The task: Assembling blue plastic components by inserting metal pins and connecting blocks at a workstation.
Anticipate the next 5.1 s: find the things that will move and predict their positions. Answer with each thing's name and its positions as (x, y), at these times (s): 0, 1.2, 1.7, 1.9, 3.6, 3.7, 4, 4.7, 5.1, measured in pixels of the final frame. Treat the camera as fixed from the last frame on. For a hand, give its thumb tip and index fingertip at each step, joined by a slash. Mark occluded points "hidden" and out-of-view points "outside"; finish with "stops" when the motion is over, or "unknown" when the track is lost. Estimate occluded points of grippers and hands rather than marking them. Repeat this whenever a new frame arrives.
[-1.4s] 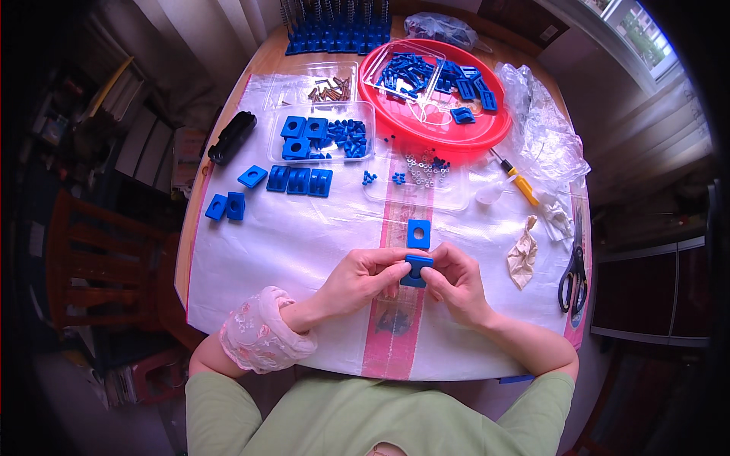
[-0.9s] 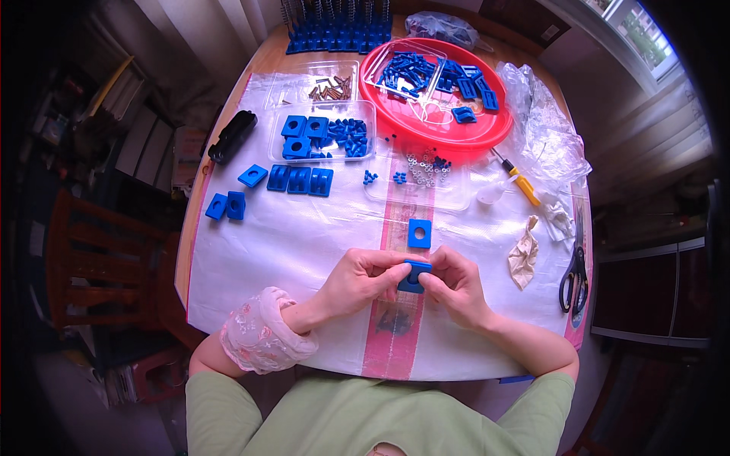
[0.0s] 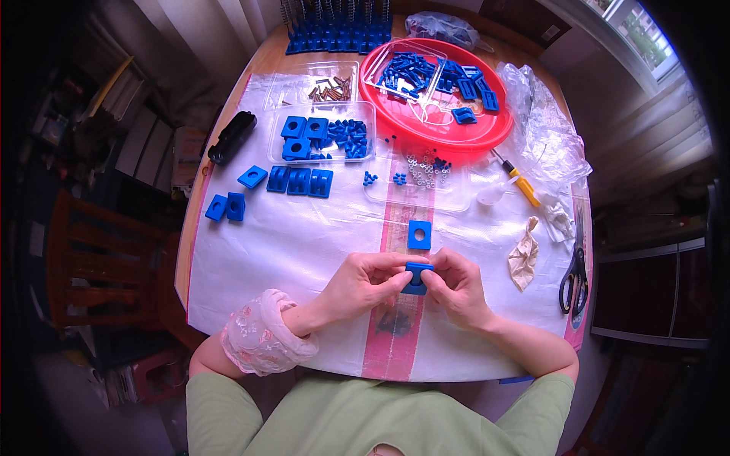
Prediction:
blue block with round-hole plate: (416, 278) (419, 273) (420, 277) (422, 280) (413, 274) (413, 274) (415, 277) (416, 276) (408, 261)
left hand: (406, 278)/(423, 261) (405, 288)/(425, 259) (405, 291)/(429, 261) (406, 292)/(430, 264) (405, 267)/(421, 257) (405, 267)/(421, 257) (406, 271)/(422, 260) (406, 276)/(422, 260) (400, 258)/(414, 249)
right hand: (424, 273)/(425, 273) (420, 276)/(428, 268) (425, 275)/(430, 274) (423, 279)/(428, 274) (424, 280)/(421, 271) (423, 280)/(421, 271) (427, 277)/(425, 273) (427, 272)/(425, 273) (437, 261)/(422, 264)

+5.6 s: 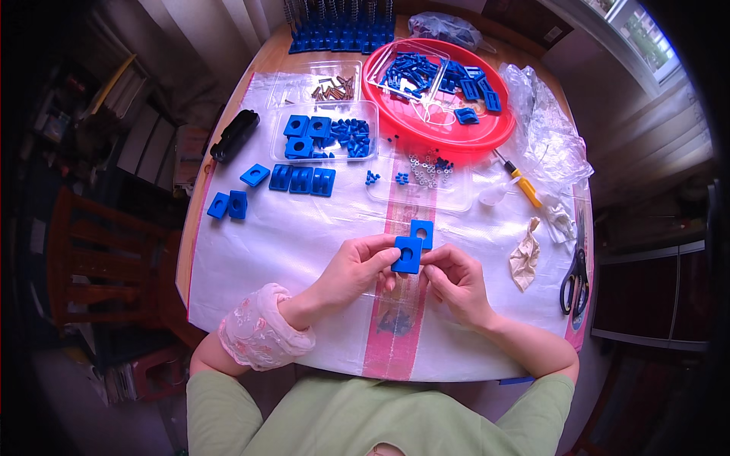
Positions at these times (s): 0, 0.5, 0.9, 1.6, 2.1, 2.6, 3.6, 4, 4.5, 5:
blue block with round-hole plate: (407, 254) (419, 269) stops
left hand: (398, 251)/(413, 244) (409, 273)/(422, 259) (409, 274)/(423, 260) (412, 280)/(421, 260) (409, 274)/(421, 261) (408, 274)/(421, 255) (410, 276)/(424, 257) (409, 271)/(424, 258) (408, 267)/(423, 258) (401, 256)/(419, 259)

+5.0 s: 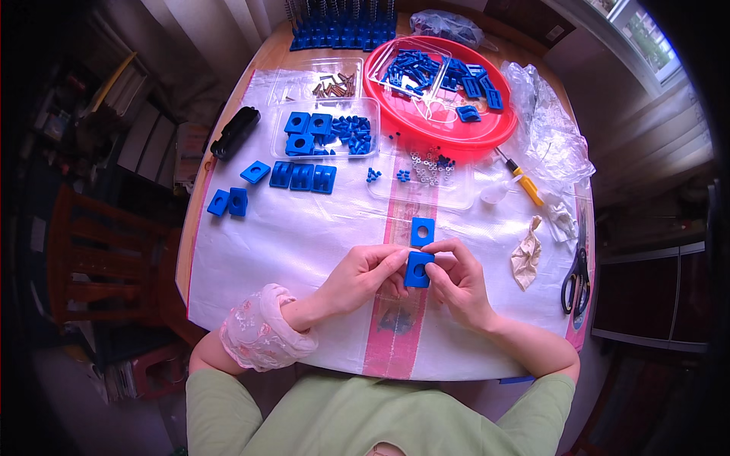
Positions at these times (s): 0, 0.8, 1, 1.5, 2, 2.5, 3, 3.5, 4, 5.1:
blue block with round-hole plate: (419, 270) (397, 233) (394, 233) (394, 239) (414, 266) (251, 214) stops
blue ribbed block: (281, 174) (281, 174) (281, 174) (281, 174) (281, 174) (281, 174) (281, 174) (296, 187) (313, 201) (313, 212)
blue ribbed block: (302, 177) (302, 177) (302, 177) (302, 177) (302, 177) (302, 177) (302, 177) (302, 177) (333, 195) (334, 195)
blue ribbed block: (324, 179) (324, 179) (324, 179) (324, 179) (324, 179) (324, 179) (324, 179) (323, 180) (356, 183) (356, 184)
left hand: (402, 254)/(420, 257) (381, 226)/(395, 235) (379, 225)/(392, 235) (383, 229)/(396, 235) (400, 272)/(414, 251) (251, 213)/(245, 199) (247, 203)/(239, 188) (295, 186)/(291, 163) (311, 217)/(314, 188) (309, 230)/(310, 201)
right hand: (431, 269)/(426, 253) (440, 257)/(428, 246) (439, 258)/(428, 247) unknown

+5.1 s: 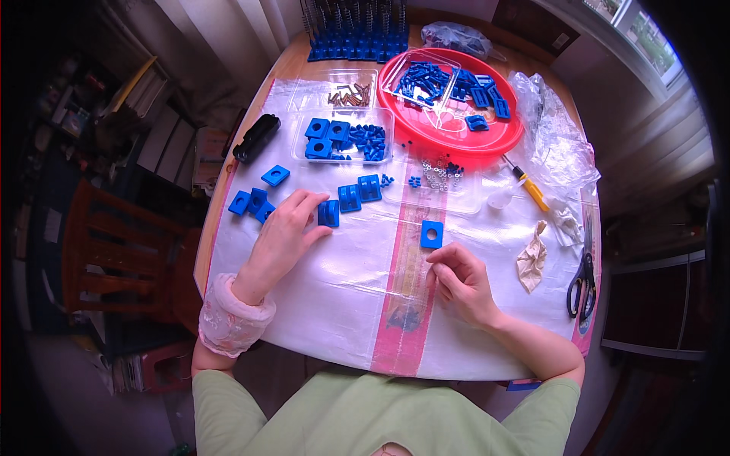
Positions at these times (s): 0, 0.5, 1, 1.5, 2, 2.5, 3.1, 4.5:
blue ribbed block: (328, 213) (326, 232) (385, 234) stops
flat blue plate with round hole: (431, 235) (431, 235) (431, 235) (431, 234) (434, 250) (443, 254) (440, 252) (442, 246)
small white glue bottle: (563, 219) (563, 219) (563, 219) (563, 219) (563, 219) (563, 219) (563, 219) (548, 216)
left hand: (325, 230)/(326, 203) (324, 246)/(326, 218) (374, 248)/(388, 221) (419, 247)/(427, 214) (430, 267)/(435, 232) (427, 237)/(437, 251) (431, 243)/(449, 249) (429, 235)/(447, 247)
right hand: (438, 268)/(430, 262) (436, 268)/(429, 261) (436, 268)/(429, 260) (445, 272)/(439, 262) (461, 247)/(463, 235) (460, 242)/(457, 248) (491, 228)/(502, 217) (551, 214)/(545, 206)

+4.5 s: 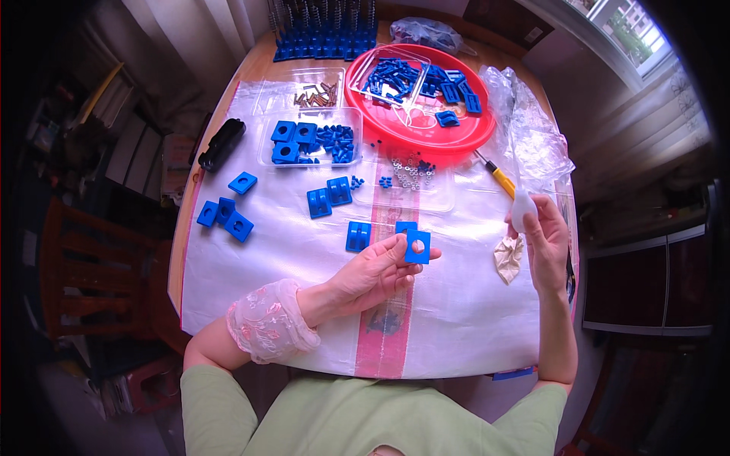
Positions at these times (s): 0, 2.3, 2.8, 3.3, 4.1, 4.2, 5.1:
small white glue bottle: (524, 211) hidden (517, 240) (517, 239) (518, 239) (520, 238) (525, 236)

